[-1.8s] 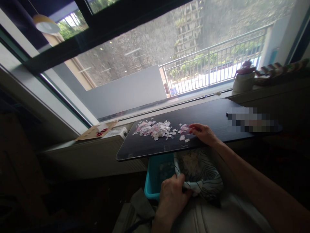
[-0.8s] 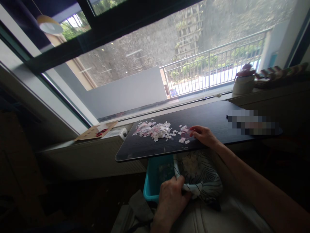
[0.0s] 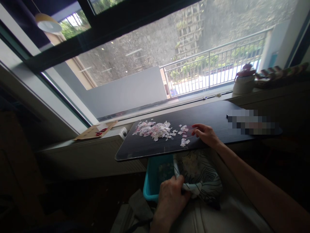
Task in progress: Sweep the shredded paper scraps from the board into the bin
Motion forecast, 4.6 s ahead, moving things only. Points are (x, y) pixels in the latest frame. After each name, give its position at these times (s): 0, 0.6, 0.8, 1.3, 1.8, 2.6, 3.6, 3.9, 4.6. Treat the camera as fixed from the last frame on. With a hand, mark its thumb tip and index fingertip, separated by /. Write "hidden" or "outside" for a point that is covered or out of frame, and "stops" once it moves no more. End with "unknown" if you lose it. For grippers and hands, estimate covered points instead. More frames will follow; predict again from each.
translucent pink plastic scraper: (190, 133) (189, 135) (186, 135) (193, 133) (189, 139) (190, 138) (190, 124) (191, 124) (201, 116)
loose shredded paper scraps: (184, 136) (184, 138) (184, 138) (185, 139) (186, 140) (184, 131) stops
right hand: (195, 131)/(191, 128) (194, 132)/(191, 130) (193, 133)/(189, 130) (199, 129)/(195, 129) (194, 135)/(189, 135) (195, 133)/(191, 133) (194, 125)/(192, 122) (195, 125)/(192, 121) (205, 118)/(204, 115)

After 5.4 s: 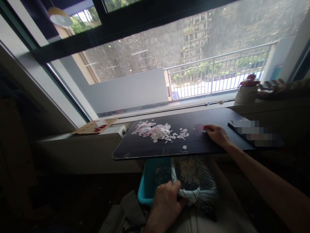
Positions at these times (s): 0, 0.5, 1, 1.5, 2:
translucent pink plastic scraper: (200, 127) (196, 127) (192, 135) (192, 137) (191, 139)
right hand: (206, 129)/(203, 128) (202, 131)/(199, 128) (197, 136)/(195, 133) (198, 138)/(193, 135) (197, 138)/(192, 135)

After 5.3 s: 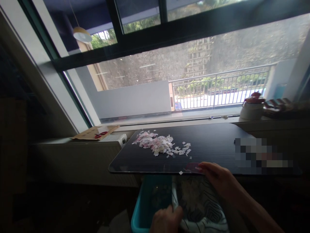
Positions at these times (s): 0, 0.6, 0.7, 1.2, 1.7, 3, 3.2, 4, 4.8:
translucent pink plastic scraper: (193, 167) (191, 175) (196, 165) (182, 172) (189, 147) (186, 163) (185, 165) (197, 150) (197, 152)
teal bin with striped liner: (177, 204) (178, 205) (181, 203) (191, 201) (182, 206) (189, 207) (189, 206) (182, 206) (180, 207)
left hand: outside/(180, 219) (183, 232)/(181, 221) (189, 230)/(186, 221) (204, 226)/(199, 217) outside/(185, 224) outside/(192, 227) outside/(191, 227) (187, 232)/(183, 226) outside/(182, 227)
right hand: (203, 168)/(198, 164) (201, 173)/(195, 171) (207, 167)/(200, 163) (192, 173)/(186, 171) (195, 149)/(191, 147) (191, 164)/(187, 161) (188, 168)/(184, 164) (204, 152)/(200, 149) (203, 152)/(199, 149)

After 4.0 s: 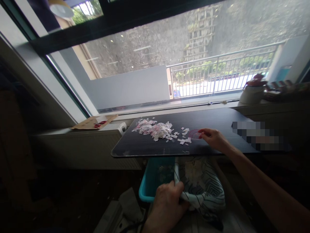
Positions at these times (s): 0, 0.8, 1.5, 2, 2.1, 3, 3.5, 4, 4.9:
translucent pink plastic scraper: (195, 134) (195, 136) (193, 141) (196, 138) (196, 137) (191, 143) (187, 141) (187, 148) (196, 137)
loose shredded paper scraps: (185, 137) (185, 138) (187, 141) (186, 142) (186, 143) (186, 146) (184, 143) (186, 137) (188, 140)
right hand: (202, 136)/(198, 133) (201, 135)/(197, 133) (200, 139)/(196, 137) (201, 140)/(198, 139) (203, 139)/(199, 138) (198, 145)/(195, 144) (193, 141)/(190, 140) (194, 148)/(191, 147) (201, 137)/(198, 137)

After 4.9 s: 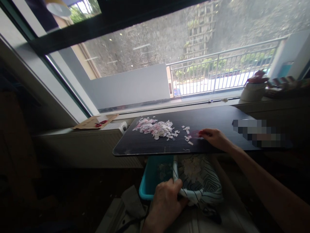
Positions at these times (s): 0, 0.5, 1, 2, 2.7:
translucent pink plastic scraper: (196, 135) (193, 136) (200, 140) (193, 137) (198, 145)
loose shredded paper scraps: (188, 138) (189, 140) (191, 146) (188, 145) (190, 151)
right hand: (201, 134)/(198, 134) (200, 135)/(196, 136) (206, 141)/(203, 141) (200, 138)/(197, 138) (205, 146)/(202, 146)

